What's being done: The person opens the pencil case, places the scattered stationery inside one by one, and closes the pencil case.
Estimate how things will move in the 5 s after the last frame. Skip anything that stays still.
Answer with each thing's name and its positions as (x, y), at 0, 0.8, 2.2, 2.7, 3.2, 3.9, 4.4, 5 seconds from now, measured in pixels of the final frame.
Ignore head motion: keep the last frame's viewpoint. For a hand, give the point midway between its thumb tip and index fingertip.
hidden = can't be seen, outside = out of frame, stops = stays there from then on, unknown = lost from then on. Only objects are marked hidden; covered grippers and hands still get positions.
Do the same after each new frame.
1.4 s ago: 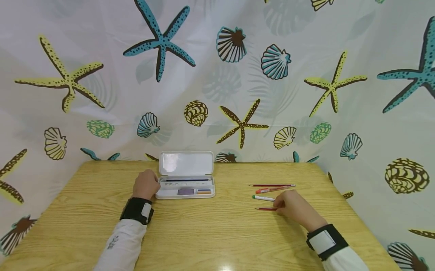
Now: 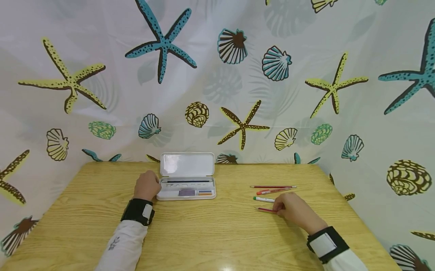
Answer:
red pencil: (274, 212) (266, 205) (220, 175) (199, 176) (184, 181) (177, 179) (179, 183) (180, 184)
right hand: (274, 209) (266, 201) (223, 174) (203, 174) (189, 178) (182, 177) (184, 180) (185, 181)

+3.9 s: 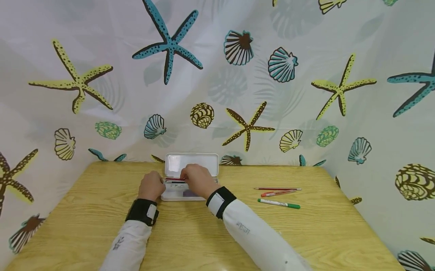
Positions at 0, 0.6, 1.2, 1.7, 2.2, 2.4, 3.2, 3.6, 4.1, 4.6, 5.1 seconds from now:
red pencil: (182, 179) (184, 184) (184, 185) (186, 187) (191, 187) stops
right hand: (187, 178) (188, 181) (190, 181) (190, 182) (189, 181) (188, 178) (201, 176) (219, 177) (239, 182) (262, 183) (276, 190)

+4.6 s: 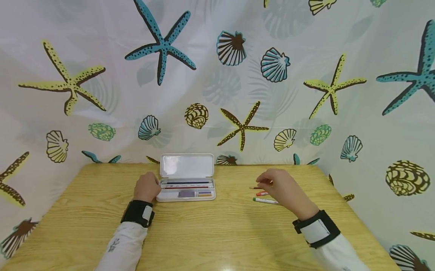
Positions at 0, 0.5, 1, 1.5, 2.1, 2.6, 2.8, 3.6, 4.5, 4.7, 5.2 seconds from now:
white marker with green cap: (273, 202) (273, 202) (273, 202) (271, 201) (272, 202) (272, 203) (272, 203) (271, 197) (257, 185) (249, 182) (226, 174)
right hand: (257, 183) (271, 189) (273, 195) (269, 197) (270, 199) (270, 201) (270, 201) (269, 195) (255, 184) (248, 181) (227, 174)

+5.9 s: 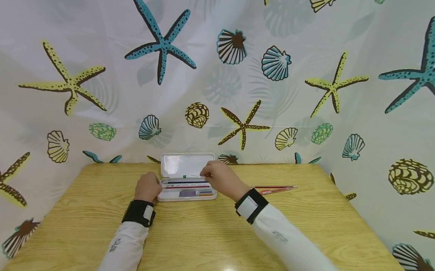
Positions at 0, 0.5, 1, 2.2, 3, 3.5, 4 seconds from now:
white marker with green cap: (203, 177) (189, 180) (186, 181) (188, 185) stops
right hand: (205, 176) (193, 178) (189, 179) (193, 181) (197, 178) (207, 178) (222, 180)

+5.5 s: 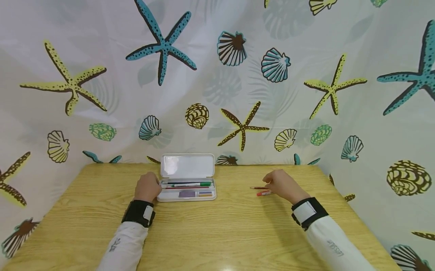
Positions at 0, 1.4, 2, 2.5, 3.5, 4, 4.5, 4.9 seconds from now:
orange pen: (270, 193) (270, 196) (263, 190) (256, 187) (227, 178) (212, 176) (199, 175) (195, 176)
right hand: (263, 181) (269, 193) (262, 188) (254, 185) (228, 177) (213, 175) (202, 175) (197, 175)

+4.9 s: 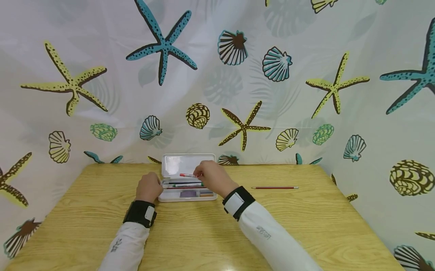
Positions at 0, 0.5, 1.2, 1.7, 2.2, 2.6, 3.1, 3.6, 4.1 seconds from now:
orange pen: (196, 176) (191, 178) (187, 186) stops
right hand: (198, 175) (194, 176) (191, 183) (193, 183) (192, 183) (192, 183) (193, 183) (195, 181) (205, 181)

